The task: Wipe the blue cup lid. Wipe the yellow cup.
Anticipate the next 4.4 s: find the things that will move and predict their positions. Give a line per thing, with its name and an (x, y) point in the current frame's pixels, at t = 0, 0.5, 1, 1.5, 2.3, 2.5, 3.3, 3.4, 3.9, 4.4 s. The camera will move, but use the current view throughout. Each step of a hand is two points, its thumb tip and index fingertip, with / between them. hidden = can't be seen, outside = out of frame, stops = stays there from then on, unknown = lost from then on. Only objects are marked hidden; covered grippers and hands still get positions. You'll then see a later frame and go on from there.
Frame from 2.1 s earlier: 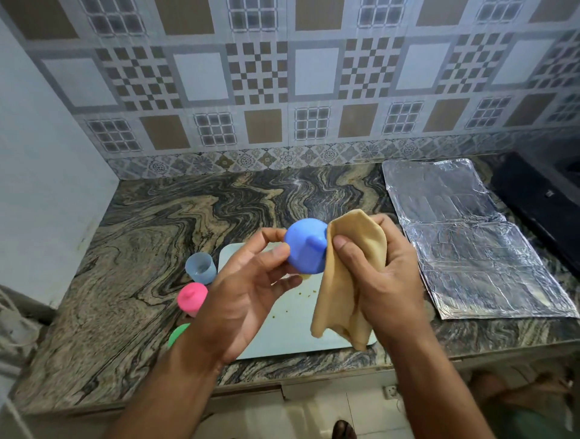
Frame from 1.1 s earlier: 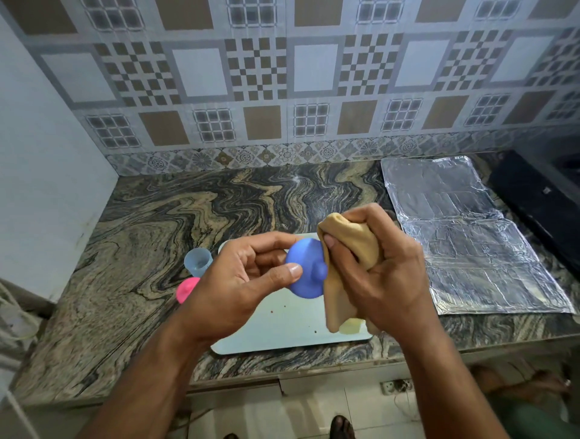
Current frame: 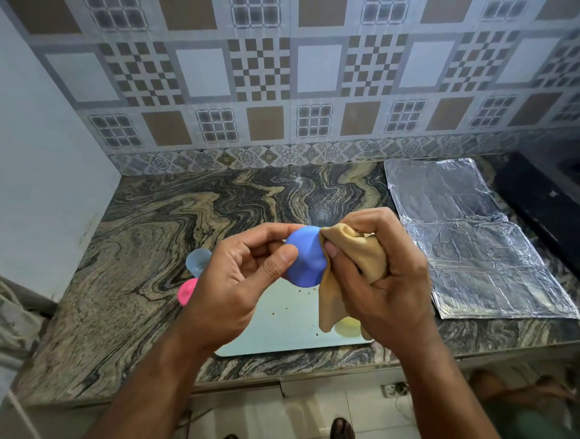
blue cup lid: (306, 256) (295, 254) (299, 262) (316, 239) (267, 236) (202, 232) (201, 258) (200, 259) stops
tan wiping cloth: (349, 267) (359, 269) (352, 278) (347, 293) (322, 283) (329, 280) (330, 281) (330, 280) (377, 275) (461, 320)
translucent yellow cup: (348, 326) (348, 326) (348, 326) (348, 326) (348, 326) (348, 326) (348, 326) (348, 326) (348, 326) (362, 307)
left hand: (291, 247)/(304, 234) (272, 245)/(286, 228) (289, 244)/(306, 227) (300, 260)/(287, 239) (266, 245)/(252, 243) (197, 235)/(186, 235) (200, 261)/(193, 257) (199, 263)/(191, 259) (200, 252)/(193, 247) (347, 324)/(352, 280)
right hand: (332, 243)/(341, 238) (338, 239)/(348, 235) (323, 257)/(344, 248) (345, 241)/(352, 254) (305, 268)/(320, 261) (313, 266)/(327, 258) (315, 269)/(330, 259) (315, 269)/(331, 260) (360, 256)/(382, 253) (452, 292)/(468, 293)

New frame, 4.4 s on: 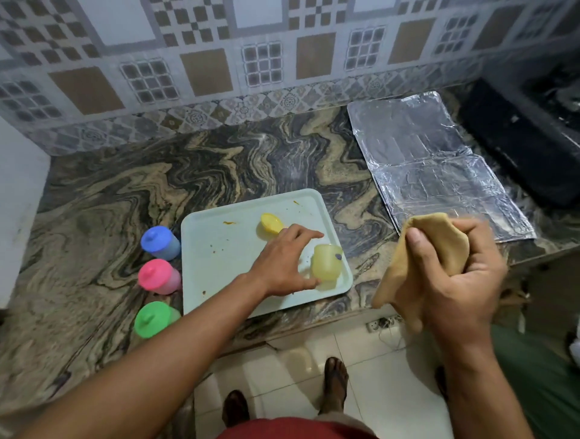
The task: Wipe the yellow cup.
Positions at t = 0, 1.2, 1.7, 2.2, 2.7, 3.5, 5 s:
tan wiping cloth: (424, 261) (289, 216) (265, 241) (262, 222) (261, 233) (274, 180) (259, 212)
left hand: (319, 280)/(320, 235) (254, 249)/(221, 181) (221, 237)/(130, 163) (214, 225)/(138, 163) (198, 233)/(90, 171) (224, 243)/(148, 163) (223, 224)/(154, 146)
right hand: (414, 233)/(430, 232) (265, 196)/(278, 188) (250, 218)/(268, 213) (224, 201)/(239, 188) (238, 203)/(256, 190) (239, 148)/(249, 134) (226, 187)/(240, 175)

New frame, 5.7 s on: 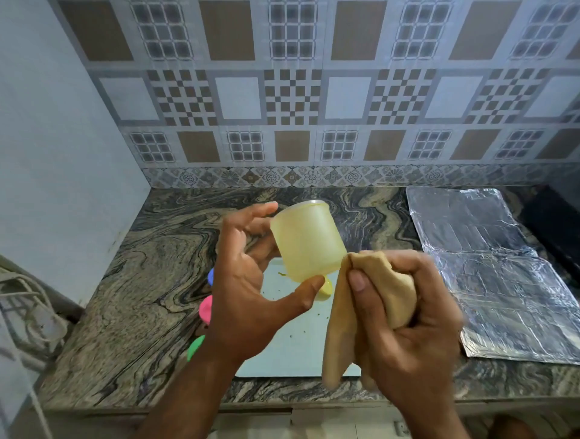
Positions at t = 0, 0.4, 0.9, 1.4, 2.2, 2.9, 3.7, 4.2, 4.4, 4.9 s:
tan wiping cloth: (370, 303) (372, 293) (381, 275) (369, 304) (379, 299) (375, 297) (374, 298) (349, 310) (363, 308) (381, 319)
translucent yellow cup: (308, 241) (316, 246) (316, 257) (310, 256) (317, 254) (321, 276) (298, 255) (291, 245) (243, 236) (229, 247)
left hand: (318, 277)/(275, 215) (327, 277)/(286, 211) (323, 294)/(278, 231) (324, 286)/(281, 221) (326, 293)/(287, 229) (331, 304)/(305, 235) (285, 249)/(310, 240) (303, 259)/(273, 227) (259, 248)/(234, 225) (237, 257)/(220, 238)
right hand: (360, 277)/(368, 268) (357, 269)/(364, 261) (361, 243)/(372, 241) (352, 279)/(361, 270) (364, 276)/(371, 268) (353, 273)/(360, 264) (371, 258)/(375, 261) (346, 267)/(352, 277) (366, 268)/(369, 277) (376, 279)/(381, 283)

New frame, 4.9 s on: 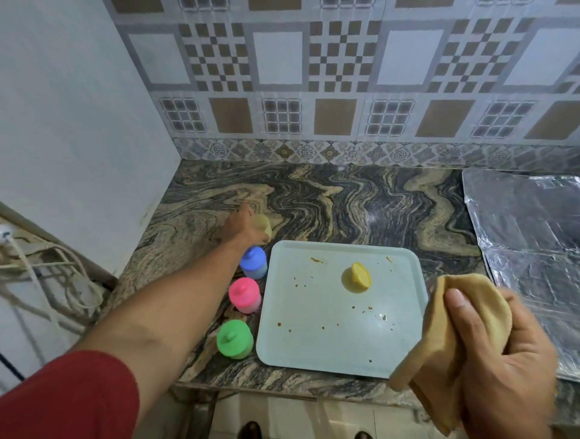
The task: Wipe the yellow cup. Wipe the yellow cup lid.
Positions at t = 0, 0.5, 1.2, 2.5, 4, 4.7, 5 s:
tan wiping cloth: (455, 344) (503, 349) (549, 396) (482, 325) (506, 350) (515, 346) (481, 352)
yellow cup lid: (360, 276) (360, 276) (361, 273) (456, 283) (443, 307) (450, 322) (447, 302)
left hand: (268, 239)/(251, 217) (336, 265)/(336, 248) (358, 280)/(362, 264) (446, 310)/(443, 296) (431, 315)/(423, 287) (419, 315)/(432, 300) (440, 315)/(446, 279)
right hand: (452, 293)/(457, 297) (510, 298)/(508, 306) (568, 350)/(550, 348) (482, 289)/(510, 299) (496, 312)/(525, 312) (497, 293)/(512, 295) (482, 308)/(505, 315)

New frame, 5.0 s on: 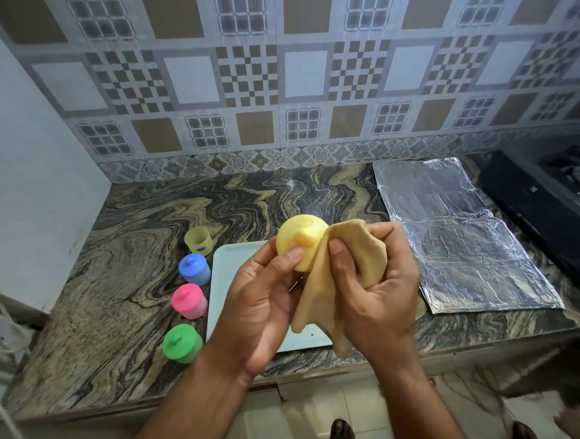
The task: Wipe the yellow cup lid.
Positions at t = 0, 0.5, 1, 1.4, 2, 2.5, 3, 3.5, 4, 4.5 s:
tan wiping cloth: (340, 276) (341, 264) (363, 259) (361, 279) (368, 262) (346, 283) (347, 282) (324, 278) (302, 287) (302, 288)
yellow cup lid: (302, 241) (299, 247) (305, 267) (319, 251) (295, 250) (305, 245) (307, 255) (259, 239) (196, 230) (201, 235)
left hand: (306, 255)/(314, 231) (305, 256)/(313, 245) (298, 268)/(313, 258) (306, 263)/(314, 245) (286, 253)/(295, 234) (301, 257)/(294, 258) (303, 263)/(294, 242) (248, 241)/(239, 236) (193, 230)/(186, 228) (198, 235)/(192, 232)
right hand: (335, 245)/(352, 247) (328, 242)/(338, 238) (344, 228)/(356, 228) (355, 249)/(367, 249) (350, 225)/(361, 225) (335, 246)/(345, 248) (328, 250)/(342, 248) (305, 250)/(319, 248) (284, 267)/(296, 262) (285, 267)/(298, 261)

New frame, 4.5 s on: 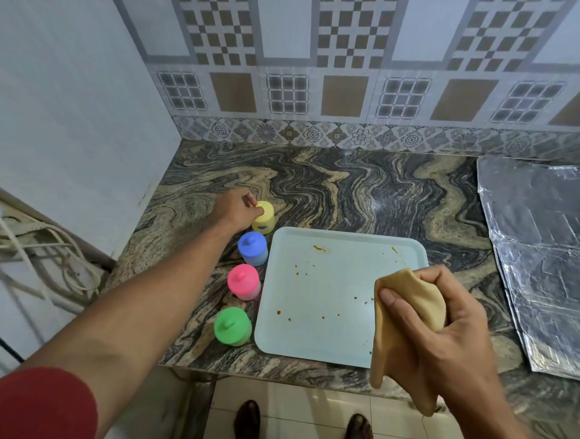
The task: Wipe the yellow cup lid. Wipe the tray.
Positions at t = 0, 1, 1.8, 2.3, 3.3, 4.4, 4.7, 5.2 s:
tan wiping cloth: (404, 333) (391, 320) (283, 323) (297, 282) (340, 322) (361, 302) (380, 245) (394, 339)
left hand: (262, 212)/(256, 208) (269, 212)/(261, 204) (307, 359)/(301, 353) (309, 352)/(306, 340) (343, 363)/(340, 349) (343, 356)/(343, 348) (346, 360)/(344, 349) (384, 367)/(383, 355)
right hand: (384, 299)/(402, 294) (383, 300)/(383, 279) (280, 329)/(271, 317) (288, 280)/(277, 273) (337, 324)/(327, 310) (363, 305)/(350, 295) (377, 246)/(371, 234) (399, 343)/(388, 332)

